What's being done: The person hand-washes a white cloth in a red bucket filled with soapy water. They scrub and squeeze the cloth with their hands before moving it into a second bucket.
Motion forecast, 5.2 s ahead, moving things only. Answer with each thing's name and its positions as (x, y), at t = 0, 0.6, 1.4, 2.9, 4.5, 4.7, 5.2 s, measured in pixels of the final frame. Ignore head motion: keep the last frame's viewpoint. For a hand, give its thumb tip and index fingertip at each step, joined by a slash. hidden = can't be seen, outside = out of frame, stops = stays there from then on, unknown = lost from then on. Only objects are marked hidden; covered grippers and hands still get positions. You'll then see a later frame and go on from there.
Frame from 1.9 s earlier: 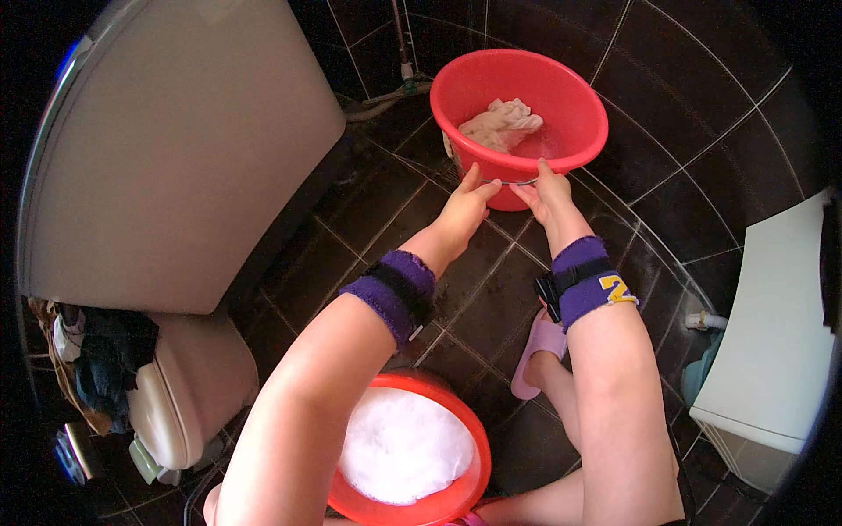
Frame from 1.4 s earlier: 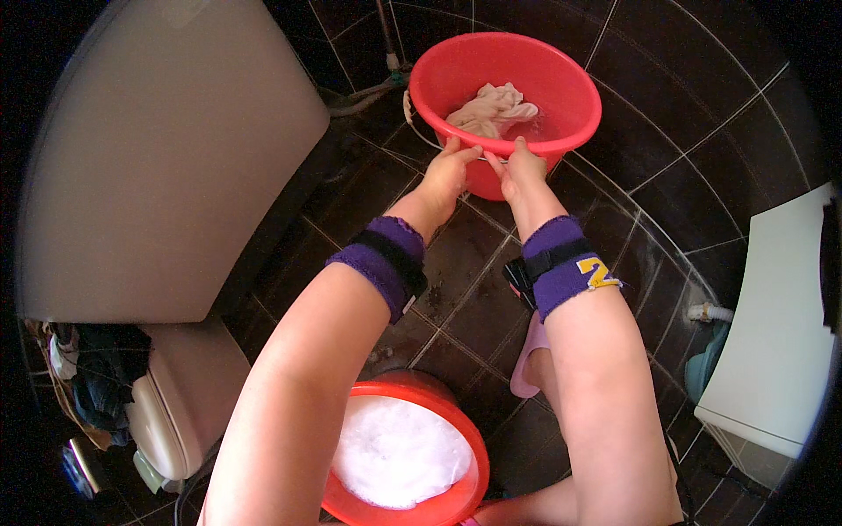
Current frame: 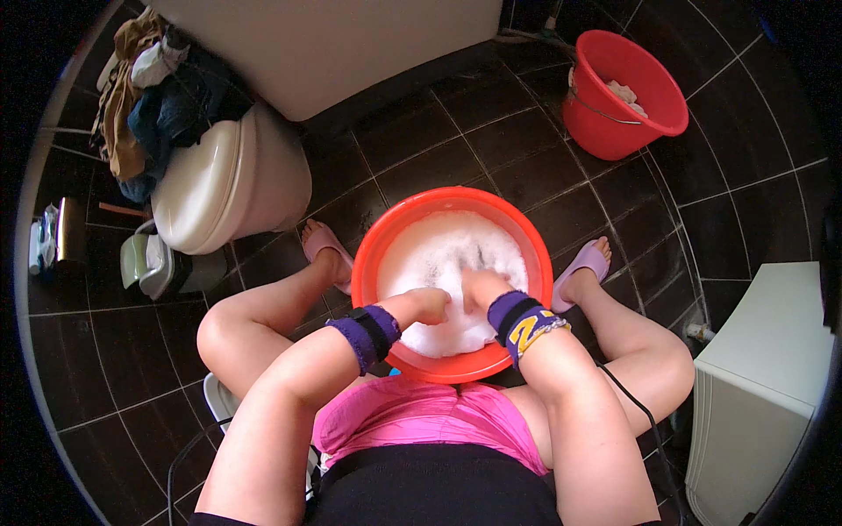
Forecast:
white garment with dark print: (451, 287) (463, 287) (419, 272) (448, 271) (456, 288) (465, 346) (447, 286)
left hand: (442, 326)/(447, 306) (435, 302)/(433, 282) (389, 240)/(438, 243) (391, 253)/(392, 242) (364, 263)/(400, 241) (256, 280)/(311, 242) (372, 251)/(367, 244)
right hand: (475, 307)/(470, 277) (478, 283)/(457, 271) (447, 303)/(454, 275) (521, 254)/(507, 246) (548, 221)/(522, 216) (709, 235)/(675, 194) (521, 279)/(512, 268)

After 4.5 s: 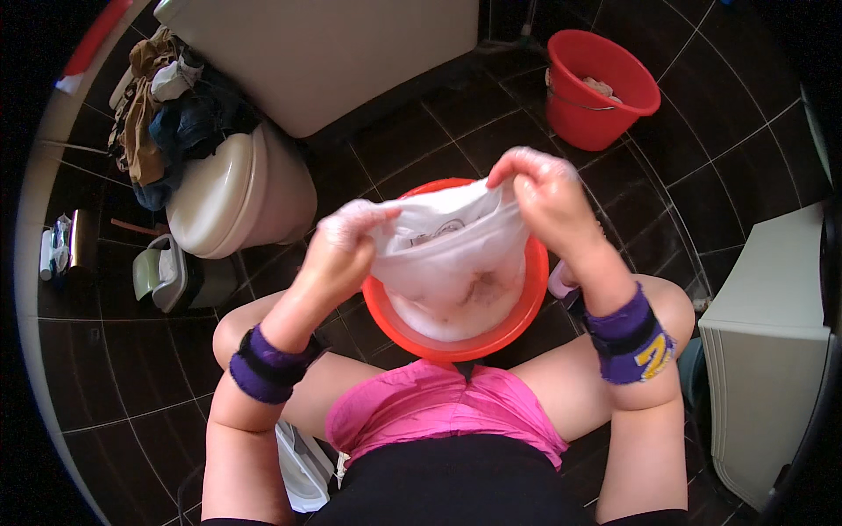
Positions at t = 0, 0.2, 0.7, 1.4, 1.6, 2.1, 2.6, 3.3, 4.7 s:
white garment with dark print: (450, 250) (448, 238) (445, 265) (430, 282) (435, 271) (453, 274) (442, 285) (469, 284) (461, 276)
left hand: (367, 238)/(397, 216) (280, 215)/(326, 178) (374, 241)/(370, 235) (397, 238)/(418, 237) (423, 250)/(446, 251) (440, 257)/(453, 269) (447, 260)/(462, 268) (461, 254)/(476, 258) (429, 248)/(427, 249)
right hand: (522, 180)/(499, 180) (632, 127)/(582, 96) (513, 250)/(503, 243) (455, 341)/(430, 336) (449, 309)/(431, 294) (469, 254)/(473, 246) (435, 275)/(452, 280) (452, 248)/(460, 252) (459, 235)/(466, 227)

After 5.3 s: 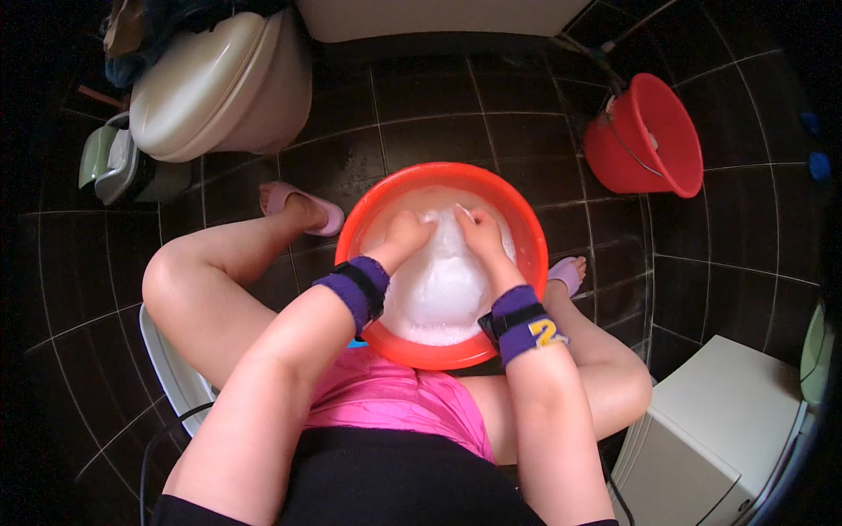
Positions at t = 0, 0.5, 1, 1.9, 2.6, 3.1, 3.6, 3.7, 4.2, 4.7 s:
white garment with dark print: (443, 266) (442, 298) (447, 302) (464, 280) (445, 305) (465, 281) (471, 282) (473, 280) (485, 286) (496, 267)
left hand: (431, 228)/(423, 232) (455, 249)/(465, 262) (458, 265)/(469, 276) (436, 236)/(458, 245) (451, 261)/(464, 271) (462, 262)/(481, 239) (459, 265)/(456, 258) (454, 258)/(452, 250) (458, 272)/(466, 263) (435, 208)/(422, 191)
right hand: (459, 216)/(464, 221) (455, 247)/(461, 264) (449, 258)/(457, 276) (526, 233)/(497, 240) (445, 263)/(459, 281) (487, 255)/(481, 249) (528, 263)/(518, 253) (544, 264)/(533, 257) (567, 274)/(555, 270) (618, 258)/(613, 254)

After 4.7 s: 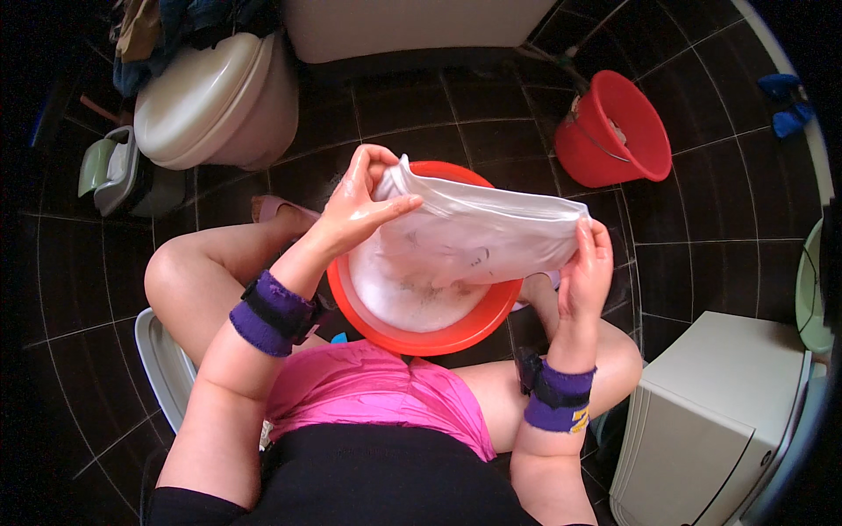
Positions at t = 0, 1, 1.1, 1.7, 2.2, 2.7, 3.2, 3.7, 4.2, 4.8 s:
white garment with dark print: (467, 239) (440, 272) (442, 281) (422, 276) (423, 268) (431, 268) (413, 279) (422, 288) (421, 285) (400, 271)
left hand: (408, 190)/(395, 177) (408, 248)/(414, 235) (407, 237)/(415, 227) (401, 233)/(396, 231) (399, 220)/(397, 220) (430, 226)/(440, 236) (430, 250)/(440, 259) (434, 243)/(441, 257) (433, 251)/(448, 262) (407, 230)/(421, 243)
right hand: (583, 223)/(577, 220) (491, 272)/(480, 259) (505, 268)/(483, 257) (441, 233)/(444, 232) (443, 220)/(447, 223) (433, 229)/(443, 247) (414, 250)/(424, 270) (427, 245)/(432, 260) (431, 239)/(436, 255) (406, 253)/(428, 273)

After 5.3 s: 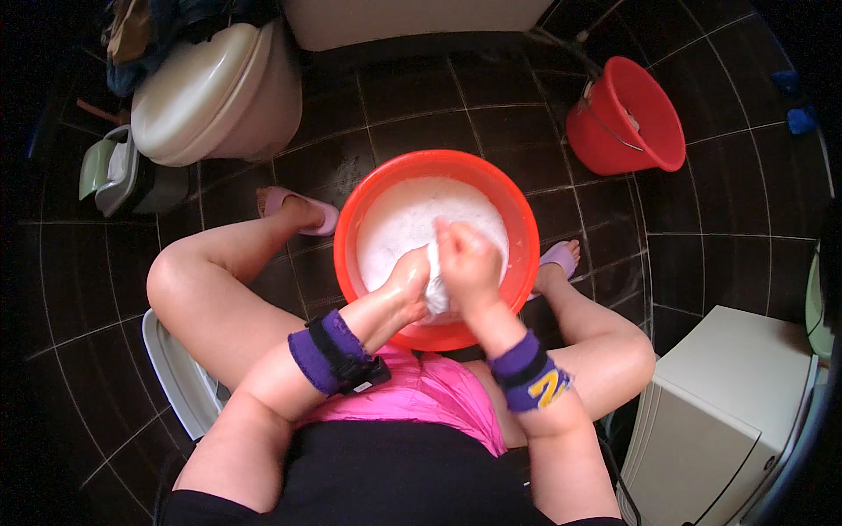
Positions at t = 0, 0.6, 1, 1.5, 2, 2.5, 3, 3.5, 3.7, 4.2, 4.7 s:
white garment with dark print: (435, 279) (441, 247) (435, 261) (434, 254) (429, 279) (442, 273) (449, 249) (459, 253) (476, 261) (441, 257) (430, 272)
left hand: (444, 236)/(457, 248) (411, 189)/(419, 200) (409, 219)/(405, 221) (431, 201)/(430, 215) (433, 227)/(447, 236) (456, 234)/(464, 246) (421, 213)/(445, 223) (427, 211)/(438, 205) (437, 207)/(435, 231) (422, 209)/(433, 230) (436, 232)/(448, 247)
right hand: (438, 228)/(448, 249) (463, 188)/(464, 200) (446, 220)/(452, 218) (442, 200)/(449, 208) (427, 232)/(433, 235) (448, 226)/(455, 245) (476, 212)/(498, 213) (492, 241)/(471, 231) (523, 246)/(497, 240) (454, 226)/(464, 240) (422, 247)/(434, 261)

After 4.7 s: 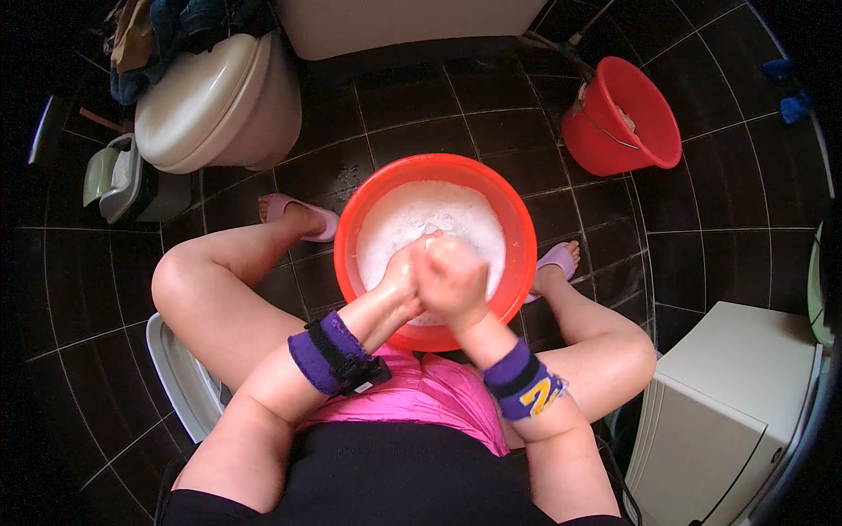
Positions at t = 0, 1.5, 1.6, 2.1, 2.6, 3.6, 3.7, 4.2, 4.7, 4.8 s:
white garment with dark print: (426, 272) (435, 249) (433, 242) (428, 261) (424, 250) (429, 270) (427, 270) (430, 279) (440, 263) (438, 264)
left hand: (432, 234)/(444, 248) (421, 210)/(442, 215) (409, 194)/(416, 201) (403, 233)/(399, 230) (424, 201)/(426, 218) (438, 239)/(454, 243) (430, 240)/(448, 243) (441, 240)/(456, 249) (426, 212)/(433, 240) (449, 239)/(430, 239)
right hand: (417, 248)/(429, 261) (465, 189)/(468, 219) (460, 183)/(461, 205) (448, 221)/(454, 209) (430, 205)/(441, 212) (441, 241)/(440, 244) (427, 250)/(432, 258) (446, 230)/(448, 244) (475, 224)/(456, 233) (459, 246)/(455, 230)

